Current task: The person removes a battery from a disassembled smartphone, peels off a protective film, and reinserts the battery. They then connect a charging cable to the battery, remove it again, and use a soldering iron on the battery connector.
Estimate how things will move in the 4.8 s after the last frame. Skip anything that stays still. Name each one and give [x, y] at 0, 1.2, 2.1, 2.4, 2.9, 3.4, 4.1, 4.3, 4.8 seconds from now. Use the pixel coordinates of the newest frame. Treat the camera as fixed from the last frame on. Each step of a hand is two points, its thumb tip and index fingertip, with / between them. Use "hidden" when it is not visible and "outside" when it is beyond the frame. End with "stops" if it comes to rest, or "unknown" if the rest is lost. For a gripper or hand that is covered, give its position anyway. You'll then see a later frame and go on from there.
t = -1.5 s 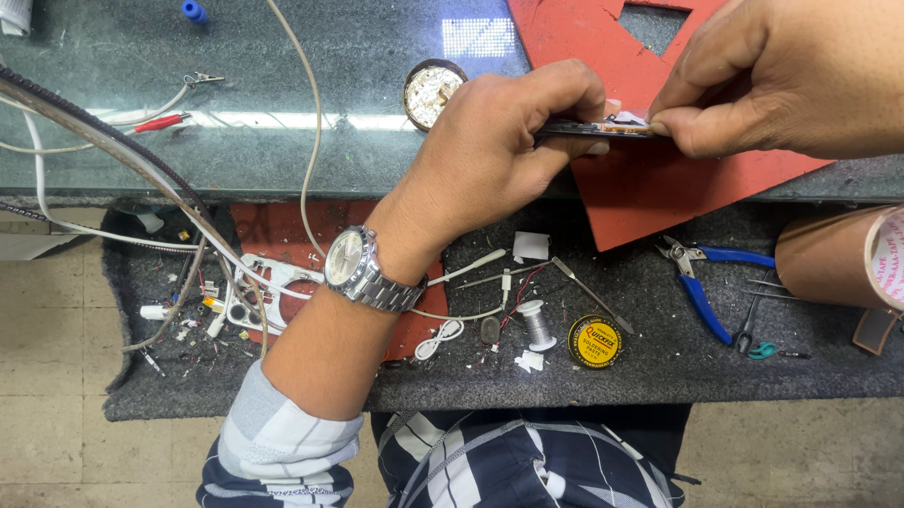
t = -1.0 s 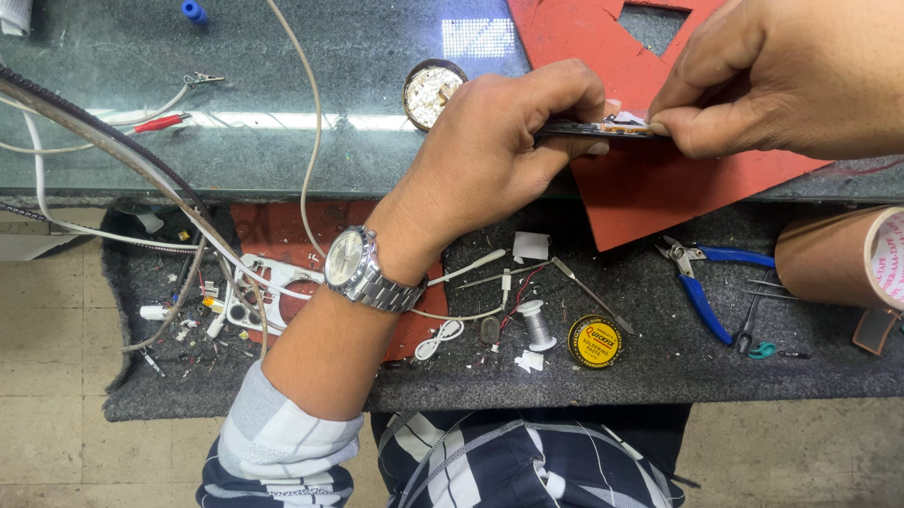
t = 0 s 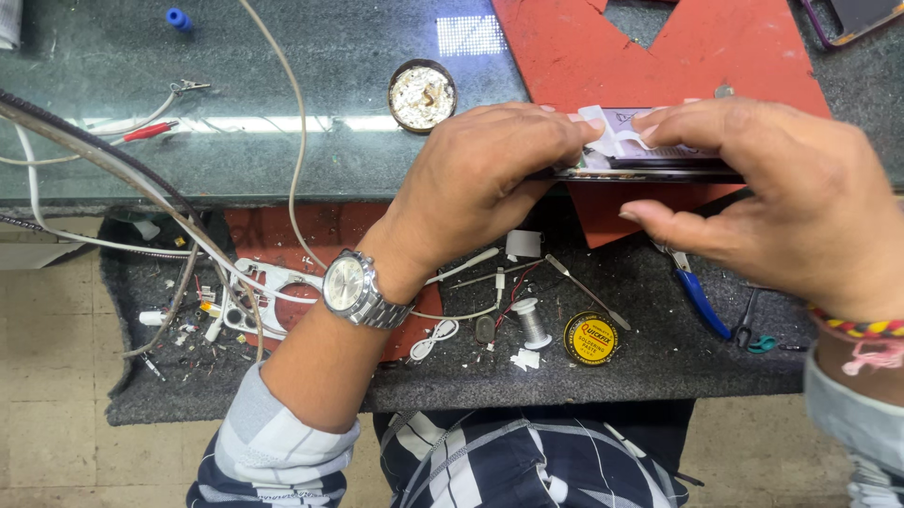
disassembled smartphone: [629, 169] [605, 193] [601, 194] [602, 189] [605, 186] [604, 182] [616, 188] [622, 186] [637, 169]
silver phone battery: [668, 138] [649, 155] [649, 152] [651, 147] [654, 145] [650, 141] [659, 141] [663, 139] [670, 132]
metal pry tool: [586, 292] [586, 292] [586, 292] [586, 292] [586, 292] [586, 292] [586, 292] [586, 292] [652, 250]
left hand: [555, 173]/[592, 130] [532, 199]/[548, 182] [528, 204]/[555, 180] [532, 205]/[556, 173] [538, 204]/[559, 171] [543, 196]/[560, 169] [533, 196]/[549, 171] [533, 195]/[555, 165] [536, 183]/[566, 146]
right hand: [631, 210]/[657, 129] [629, 208]/[629, 151] [629, 204]/[640, 152] [640, 184]/[646, 140] [632, 175]/[648, 134] [656, 224]/[702, 157] outside [681, 499]/[652, 451] [600, 316]/[586, 283]

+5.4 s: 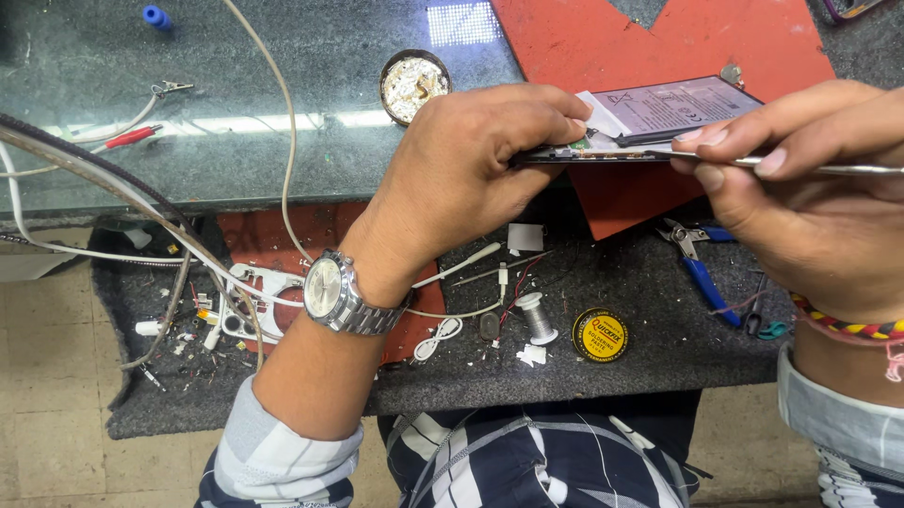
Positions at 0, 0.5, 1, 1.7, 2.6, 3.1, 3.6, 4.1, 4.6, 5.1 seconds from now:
disassembled smartphone: [643, 152] [648, 150] [648, 144] [649, 140] [651, 136] [652, 134] [648, 120] stops
silver phone battery: [675, 109] [675, 107] [673, 103] [673, 102] [670, 100] [669, 98] [659, 93] [652, 90] stops
metal pry tool: [770, 164] [774, 164] [778, 152] [785, 137] [800, 115] [793, 108] [786, 78] [790, 61] stops
left hand: [553, 160]/[575, 129] [554, 159]/[578, 128] [555, 153]/[578, 126] [554, 149]/[577, 120] [556, 146]/[581, 117] [554, 143]/[579, 117] [549, 132]/[578, 105] stops
right hand: [710, 161]/[776, 145] [701, 158]/[764, 148] [706, 147]/[770, 144] [711, 133]/[776, 122] [727, 123]/[792, 110] [728, 123]/[788, 111] [717, 92]/[769, 94] [713, 83]/[768, 83] [720, 87]/[766, 90] [715, 88]/[765, 92]

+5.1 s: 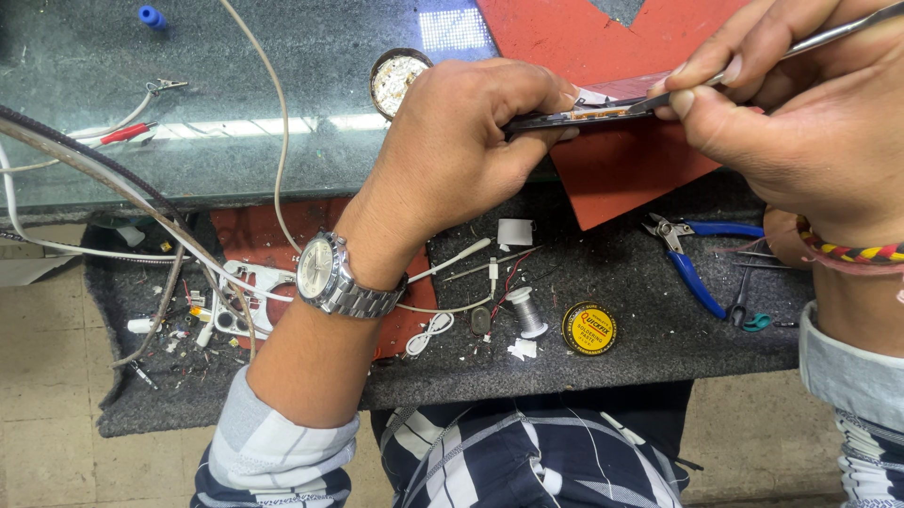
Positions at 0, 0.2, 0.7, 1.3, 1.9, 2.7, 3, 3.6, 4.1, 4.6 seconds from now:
disassembled smartphone: [633, 111] [634, 111] [635, 111] [634, 112] [635, 126] [631, 144] [604, 162] stops
silver phone battery: [634, 89] [634, 88] [634, 88] [633, 90] [645, 93] [663, 105] [648, 123] stops
metal pry tool: [763, 61] [764, 60] [763, 59] [762, 60] [763, 85] hidden hidden [586, 278] [598, 272] [594, 275]
left hand: [539, 127]/[564, 99] [540, 126]/[562, 98] [538, 126]/[563, 99] [537, 126]/[562, 100] [529, 138]/[557, 111] [530, 160]/[550, 133] [517, 199]/[549, 147] [502, 245]/[504, 178] [313, 318]/[303, 294] [359, 336]/[344, 327]
right hand: [696, 87]/[744, 90] [698, 86]/[740, 83] [693, 84]/[742, 83] [687, 86]/[733, 82] [673, 105]/[733, 100] [631, 281]/[615, 262] [632, 274]/[620, 251] [624, 274]/[618, 252] [635, 260]/[631, 246] [623, 265]/[626, 255]

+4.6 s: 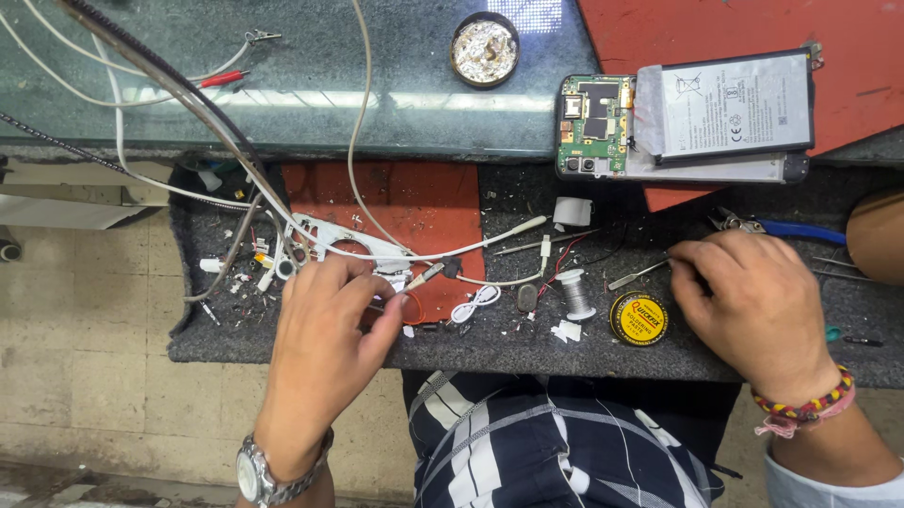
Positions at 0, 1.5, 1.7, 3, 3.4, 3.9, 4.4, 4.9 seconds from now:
disassembled smartphone: [678, 134] [678, 134] [678, 134] [642, 153] [630, 147] stops
silver phone battery: [733, 106] [733, 106] [733, 106] [690, 121] [675, 128] [676, 129] [682, 130] [684, 127]
metal pry tool: [644, 271] [666, 263] stops
thick white charging cable: [271, 198] [491, 115] [471, 102] [525, 116] [573, 127] [640, 65] [620, 69] [601, 72]
left hand: [400, 305]/[387, 294] [647, 240]/[633, 55] [621, 224]/[615, 24] [599, 234]/[630, 23] [559, 220]/[614, 7] [533, 214]/outside [542, 212]/outside [535, 205]/[583, 105]
right hand: [674, 267]/[679, 256] [828, 269]/[770, 247] [799, 238]/[761, 204] [793, 170]/[763, 162] [763, 192]/[754, 166] [767, 192]/[776, 175] [766, 193]/[770, 171] [768, 182]/[783, 166]

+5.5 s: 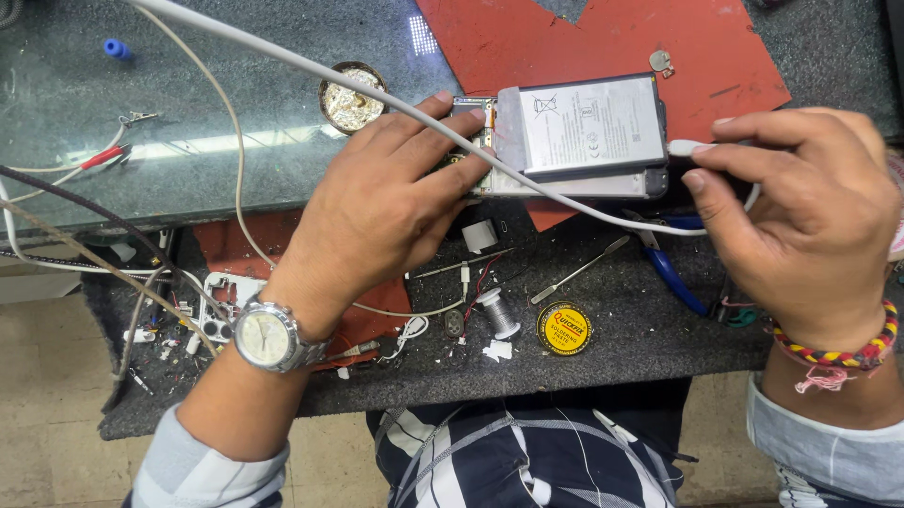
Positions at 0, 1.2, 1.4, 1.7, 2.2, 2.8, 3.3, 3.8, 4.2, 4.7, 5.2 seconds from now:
disassembled smartphone: [548, 152] [582, 91] [580, 89] stops
silver phone battery: [589, 127] [617, 80] stops
thick white charging cable: [417, 114] [408, 97] stops
left hand: [458, 193]/[491, 149] [467, 112]/[481, 74] [472, 110]/[483, 75] [474, 113]/[483, 77] [470, 113]/[482, 77] stops
right hand: [698, 171]/[715, 158] [803, 168]/[811, 164] [810, 163]/[817, 158] [803, 164]/[809, 165] [789, 167]/[797, 169] [786, 171]/[793, 170] [784, 172]/[792, 172] stops

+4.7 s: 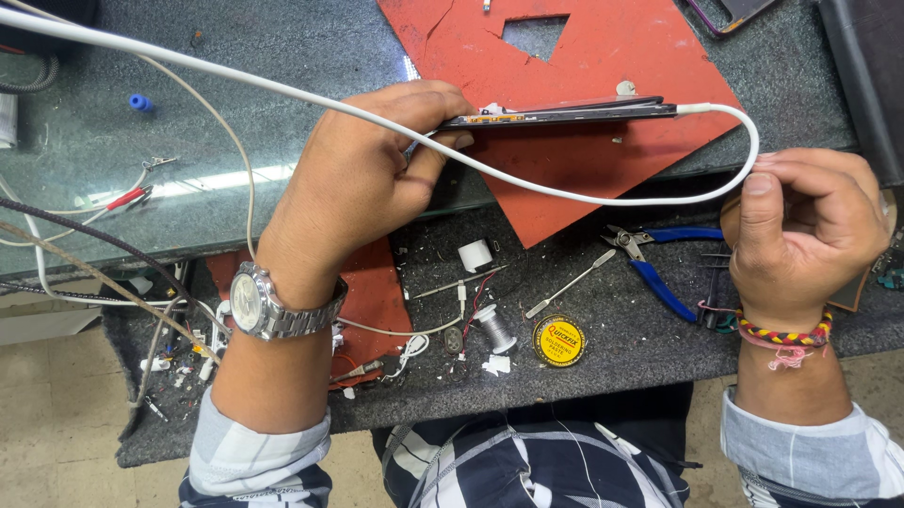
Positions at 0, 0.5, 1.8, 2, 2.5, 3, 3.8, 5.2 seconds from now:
disassembled smartphone: [554, 117] [554, 118] [552, 119] [552, 117] [552, 118] [553, 123] [532, 175] [525, 163]
silver phone battery: [589, 104] [589, 105] [588, 106] [587, 105] [588, 105] [587, 108] [570, 144] [536, 124]
thick white charging cable: [395, 127] [396, 130] [395, 125] [395, 123] [395, 126] [397, 128] [409, 130] [293, 216]
left hand: [456, 142]/[468, 107] [457, 143]/[467, 110] [456, 142]/[466, 111] [457, 143]/[467, 112] [457, 143]/[465, 110] [452, 148]/[467, 118] [457, 212]/[476, 171] [496, 232]/[473, 156]
right hand: [755, 183]/[764, 183] [756, 184]/[765, 185] [749, 182]/[758, 182] [748, 181]/[757, 181] [749, 184]/[756, 180] [749, 180]/[757, 181] [666, 178]/[678, 154] [541, 202]/[527, 179]

